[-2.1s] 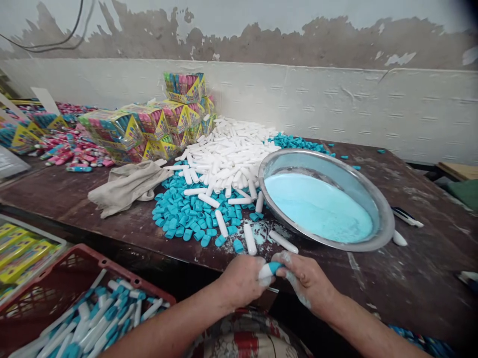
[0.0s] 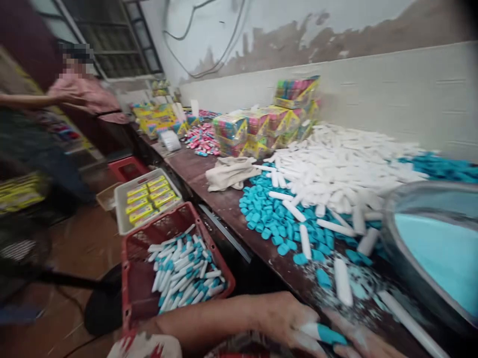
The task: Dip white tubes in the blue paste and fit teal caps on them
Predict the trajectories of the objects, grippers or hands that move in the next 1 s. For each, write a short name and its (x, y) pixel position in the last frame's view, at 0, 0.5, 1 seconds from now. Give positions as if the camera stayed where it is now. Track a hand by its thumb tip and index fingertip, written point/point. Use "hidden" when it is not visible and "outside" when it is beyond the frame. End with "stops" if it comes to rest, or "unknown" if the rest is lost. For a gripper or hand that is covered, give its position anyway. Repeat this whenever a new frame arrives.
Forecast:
left hand: outside/(312, 348) (216, 246)/(218, 237) (297, 215)/(309, 217)

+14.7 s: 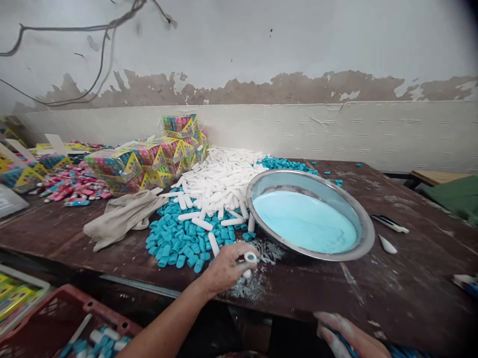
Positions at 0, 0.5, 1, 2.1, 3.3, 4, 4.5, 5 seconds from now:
white plastic tube: (249, 263) (197, 269) (201, 275) (245, 304) (252, 324) (250, 336) (247, 333) hidden
teal cap: hidden (231, 268) (227, 269) (257, 307) (263, 323) (262, 334) (255, 329) hidden
left hand: (256, 261)/(260, 258) (205, 271)/(206, 272) (207, 282)/(209, 285) (254, 324)/(246, 319) (243, 336)/(246, 330) outside outside unknown

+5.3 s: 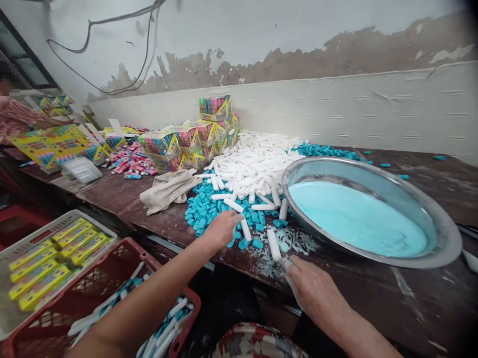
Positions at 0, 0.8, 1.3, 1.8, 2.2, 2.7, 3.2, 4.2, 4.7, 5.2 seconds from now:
white plastic tube: (246, 230) (283, 251) (330, 204) (310, 207) (315, 207) (322, 208) (330, 208) (344, 205) (255, 212) (242, 228)
left hand: (234, 226)/(243, 224) (288, 266)/(287, 264) (307, 202)/(300, 205) (311, 206)/(303, 207) (311, 207)/(303, 208) (310, 206)/(302, 208) (300, 202)/(282, 193) (339, 211)/(352, 213) (263, 216)/(261, 217) (249, 234)/(250, 235)
right hand: (288, 273)/(281, 267) (291, 254)/(282, 248) (344, 209)/(339, 213) (315, 212)/(311, 213) (329, 220)/(326, 224) (336, 224)/(334, 227) (334, 216)/(330, 216) (363, 230)/(351, 227) (294, 245)/(288, 251) (263, 243)/(261, 243)

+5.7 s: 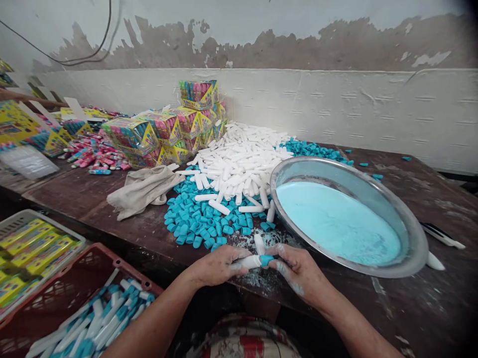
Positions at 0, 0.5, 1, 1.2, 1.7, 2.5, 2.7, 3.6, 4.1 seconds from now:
white plastic tube: (248, 263) (252, 269) (254, 274) (244, 267) (230, 255) (231, 256) (241, 260) (252, 272) (257, 274)
teal cap: (266, 261) (267, 268) (266, 272) (273, 273) (275, 271) (275, 271) (275, 271) hidden hidden
teal cap: hidden hidden (272, 251) (272, 251) (267, 248) (261, 243) (257, 251) (266, 267) (268, 272)
left hand: (248, 273)/(245, 274) (262, 288)/(249, 274) (252, 277)/(249, 273) (253, 276)/(240, 273) (243, 263)/(230, 264) (244, 263)/(234, 265) (251, 270)/(240, 271) (259, 283)/(248, 278) (251, 279)/(248, 279)
right hand: (270, 260)/(266, 263) (270, 270)/(270, 276) (267, 272)/(268, 282) (274, 272)/(274, 278) (279, 241)/(269, 234) (260, 248)/(264, 242) (256, 253)/(262, 250) (265, 268)/(269, 270) (266, 272)/(271, 272)

